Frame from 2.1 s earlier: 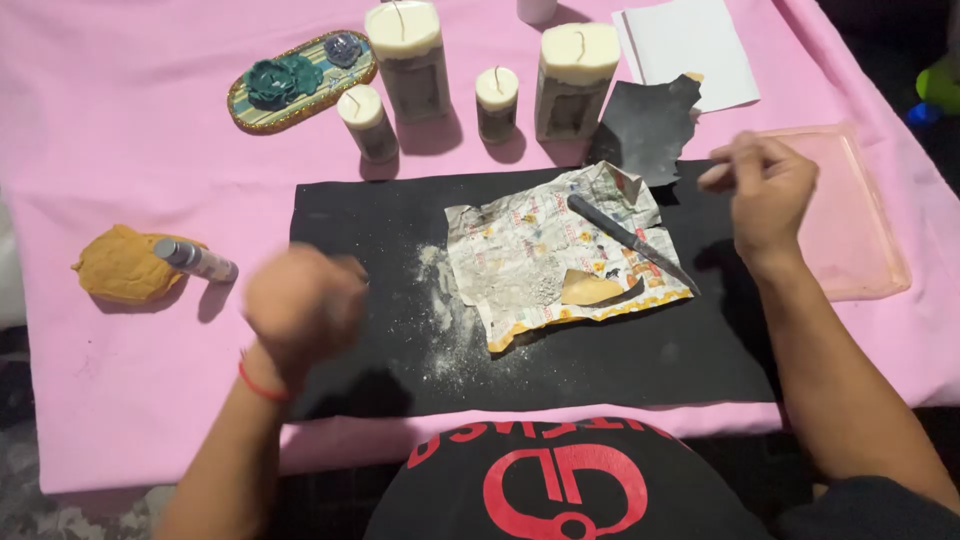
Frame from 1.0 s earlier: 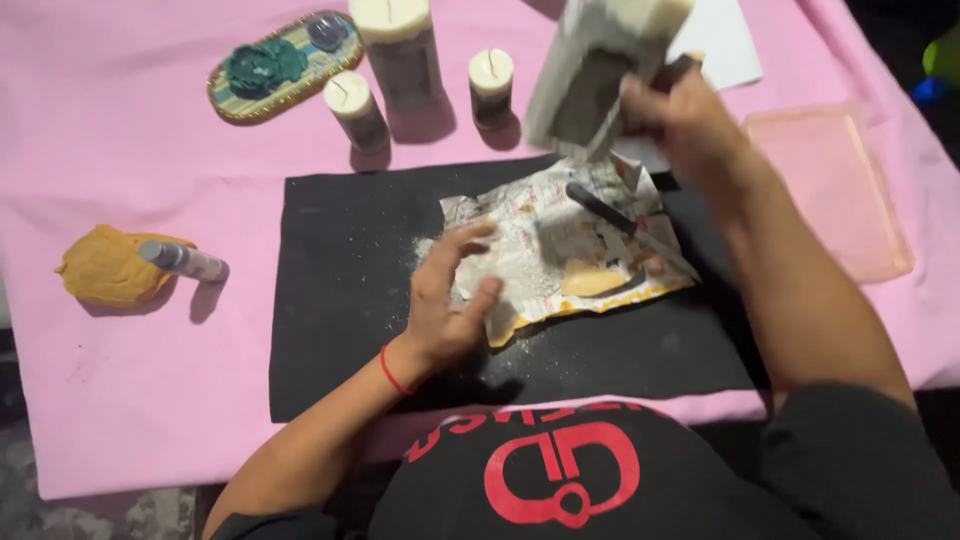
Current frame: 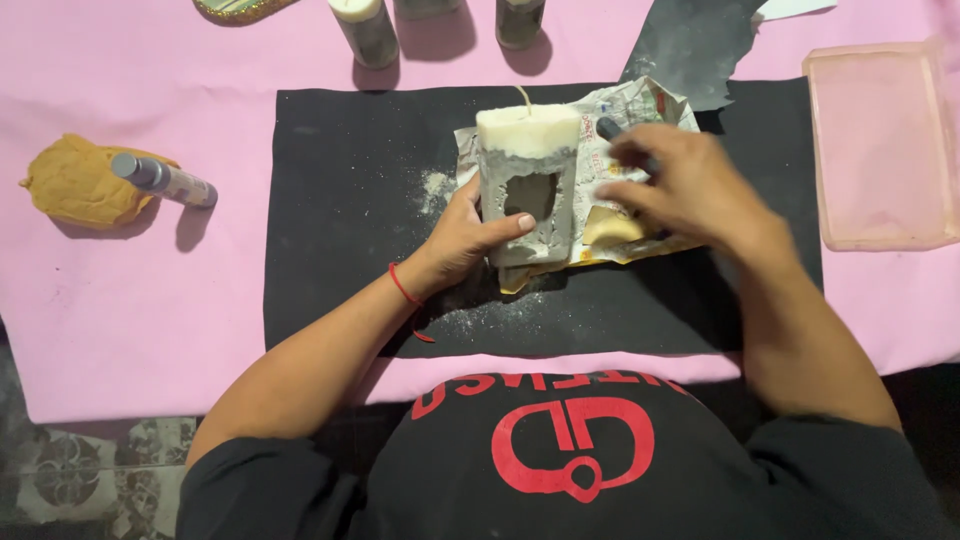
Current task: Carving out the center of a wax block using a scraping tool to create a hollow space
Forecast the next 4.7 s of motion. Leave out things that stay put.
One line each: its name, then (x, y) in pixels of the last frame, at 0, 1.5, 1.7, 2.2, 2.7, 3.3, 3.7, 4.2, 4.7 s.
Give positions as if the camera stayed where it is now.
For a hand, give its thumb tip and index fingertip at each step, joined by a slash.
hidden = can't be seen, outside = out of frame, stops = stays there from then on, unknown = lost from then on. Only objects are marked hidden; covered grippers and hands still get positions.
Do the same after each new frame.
black-handled knife: (654, 165) (741, 127) (735, 134) (661, 96) (657, 82) (654, 83) (639, 87) (634, 89) (626, 76)
left hand: (538, 221)/(528, 172) (537, 212)/(493, 220) (524, 201)/(497, 198) (516, 208)/(484, 203) (520, 199)/(484, 203) (511, 198)/(473, 196) (575, 253)/(480, 158) (564, 248)/(482, 164) (561, 249)/(483, 163)
right hand: (601, 197)/(608, 153) (740, 102)/(715, 145) (749, 102)/(710, 169) (683, 83)/(648, 101) (706, 43)/(656, 108) (716, 55)/(647, 106) (694, 65)/(628, 108) (681, 63)/(628, 126) (675, 37)/(619, 110)

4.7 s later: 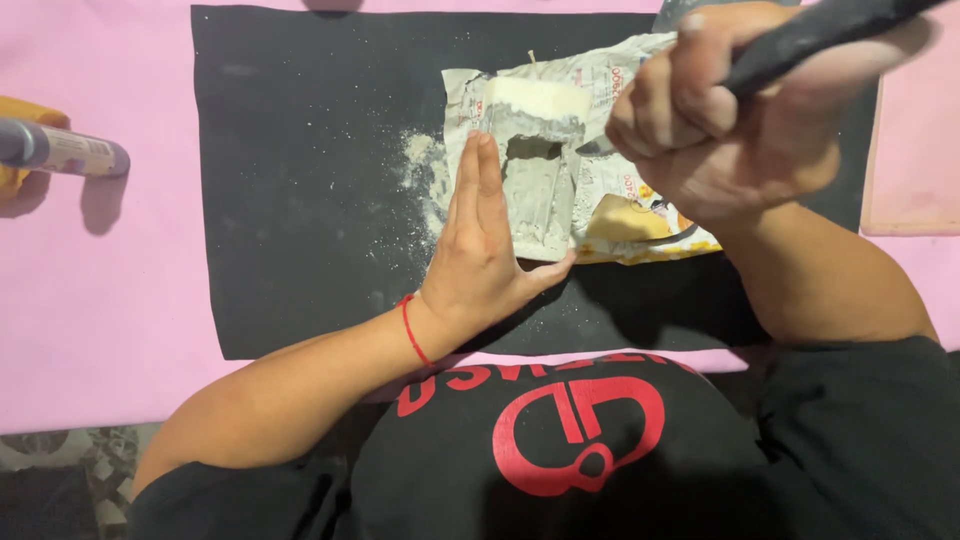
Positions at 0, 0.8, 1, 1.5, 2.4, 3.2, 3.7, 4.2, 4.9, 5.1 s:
black-handled knife: (735, 77) (747, 76) (742, 78) (778, 85) (769, 93) (749, 90) (770, 119) (719, 112) (706, 135) (714, 135)
left hand: (574, 245)/(486, 145) (578, 251)/(489, 145) (579, 251)/(491, 146) (578, 251)/(492, 145) (580, 253)/(491, 145) (578, 250)/(491, 145) (577, 253)/(491, 144) (572, 254)/(490, 144) (570, 268)/(490, 146) (580, 254)/(492, 148)
right hand: (879, 57)/(713, 127) (867, 61)/(713, 120) (869, 66)/(709, 130) (936, 89)/(739, 136) (912, 99)/(732, 142) (865, 83)/(708, 135) (912, 142)/(725, 174) (807, 121)/(686, 160) (791, 139)/(677, 182) (812, 144)/(690, 180)

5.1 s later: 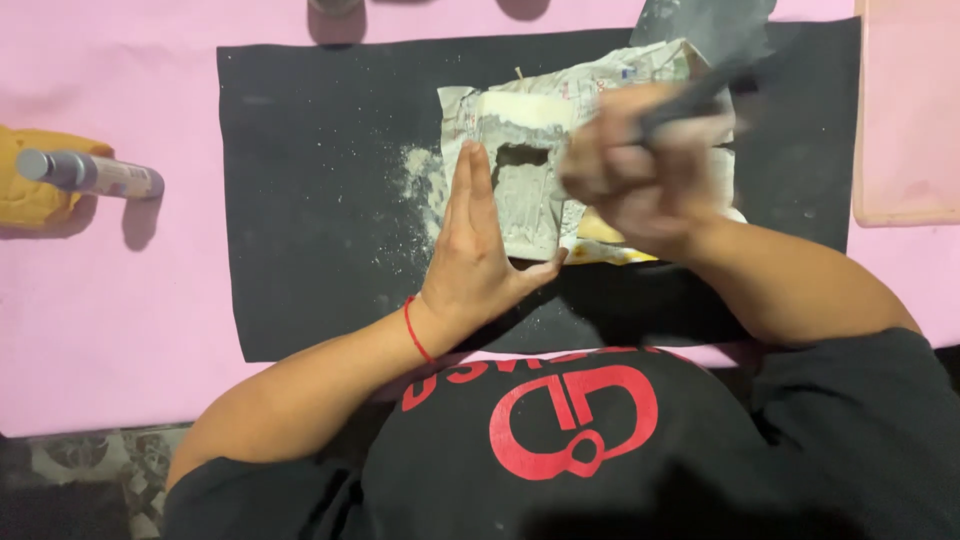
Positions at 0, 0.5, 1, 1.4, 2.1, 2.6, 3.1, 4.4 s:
black-handled knife: (648, 126) (630, 125) (623, 139) (629, 140) (681, 119) (634, 97) (686, 126) (651, 121)
right hand: (712, 125)/(642, 170) (690, 100)/(625, 167) (673, 139)/(616, 184) (683, 130)/(620, 180) (706, 142)/(641, 149) (638, 89)/(586, 90) (825, 91)/(693, 141) (744, 102)/(657, 137)

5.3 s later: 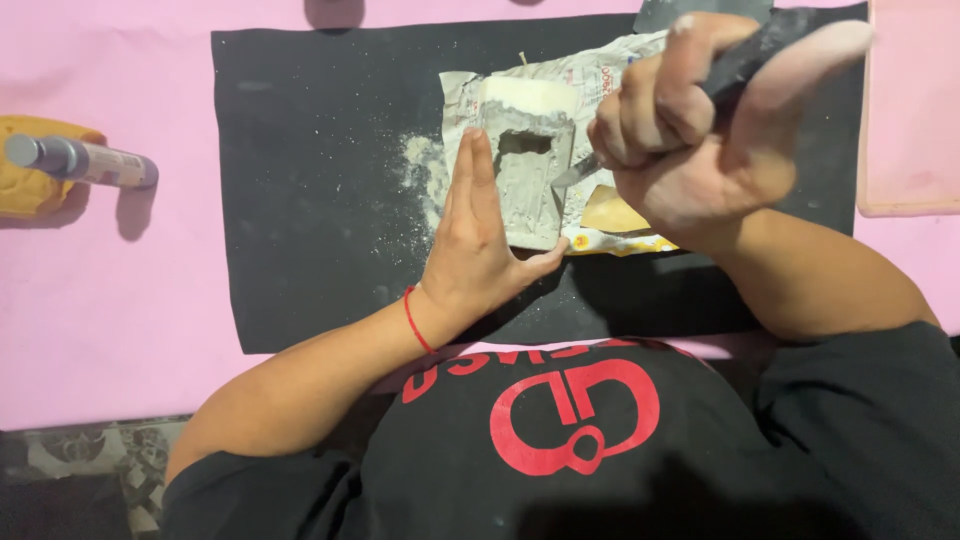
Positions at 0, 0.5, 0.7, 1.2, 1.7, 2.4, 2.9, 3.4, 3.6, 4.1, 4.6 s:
black-handled knife: (693, 99) (736, 97) (715, 100) (716, 98) (771, 89) (761, 93) (751, 88) (705, 101) (715, 102) (701, 100) (700, 104)
right hand: (836, 54)/(699, 118) (864, 78)/(733, 121) (857, 61)/(710, 125) (853, 63)/(715, 128) (947, 79)/(781, 116) (951, 77)/(773, 119) (895, 71)/(760, 112) (857, 63)/(712, 123) (786, 155)/(749, 76) (865, 57)/(713, 124) (864, 61)/(718, 131)

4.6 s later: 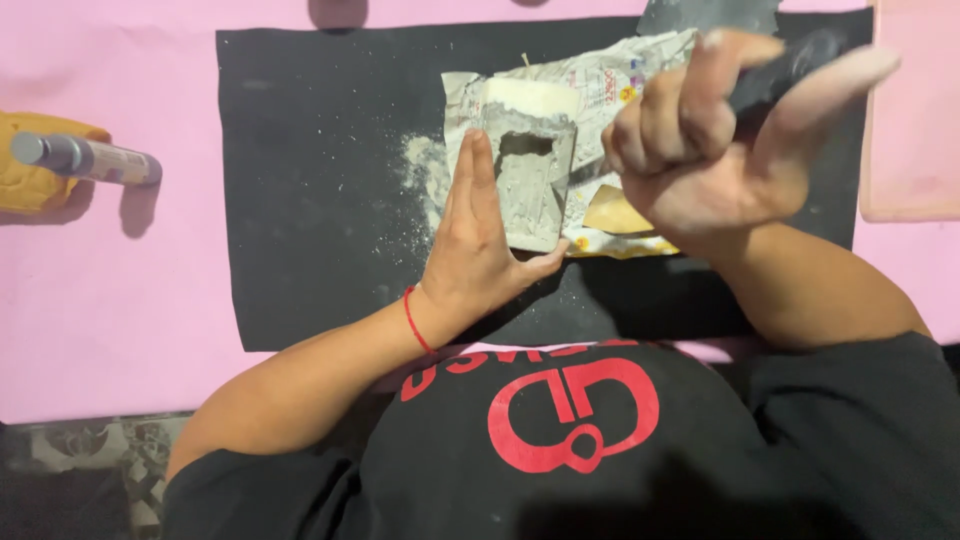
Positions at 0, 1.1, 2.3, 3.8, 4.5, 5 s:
black-handled knife: (702, 111) (774, 101) (770, 98) (779, 134) (728, 103) (718, 112)
right hand: (865, 72)/(720, 137) (942, 89)/(819, 117) (948, 94)/(796, 123) (953, 145)/(819, 156) (905, 69)/(745, 119) (907, 76)/(744, 131)

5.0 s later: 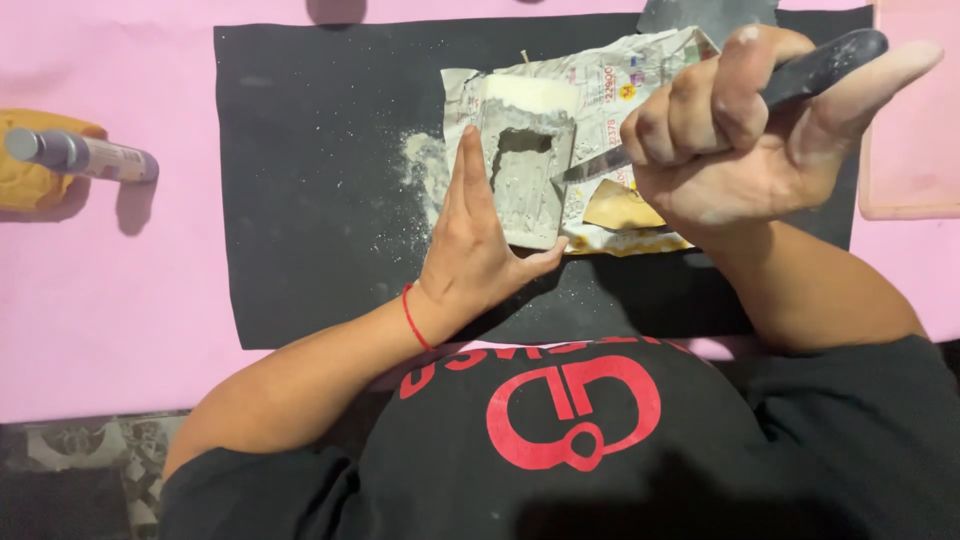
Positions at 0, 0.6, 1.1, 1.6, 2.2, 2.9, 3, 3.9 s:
black-handled knife: (720, 108) (768, 91) (726, 96) (726, 103) (723, 121) (769, 127) (720, 129) (760, 137)
right hand: (912, 71)/(746, 127) (935, 76)/(795, 110) (897, 66)/(748, 106) (901, 74)/(744, 122) (888, 113)/(735, 141) (919, 116)/(835, 129) (890, 115)/(740, 150) (899, 142)/(818, 147)

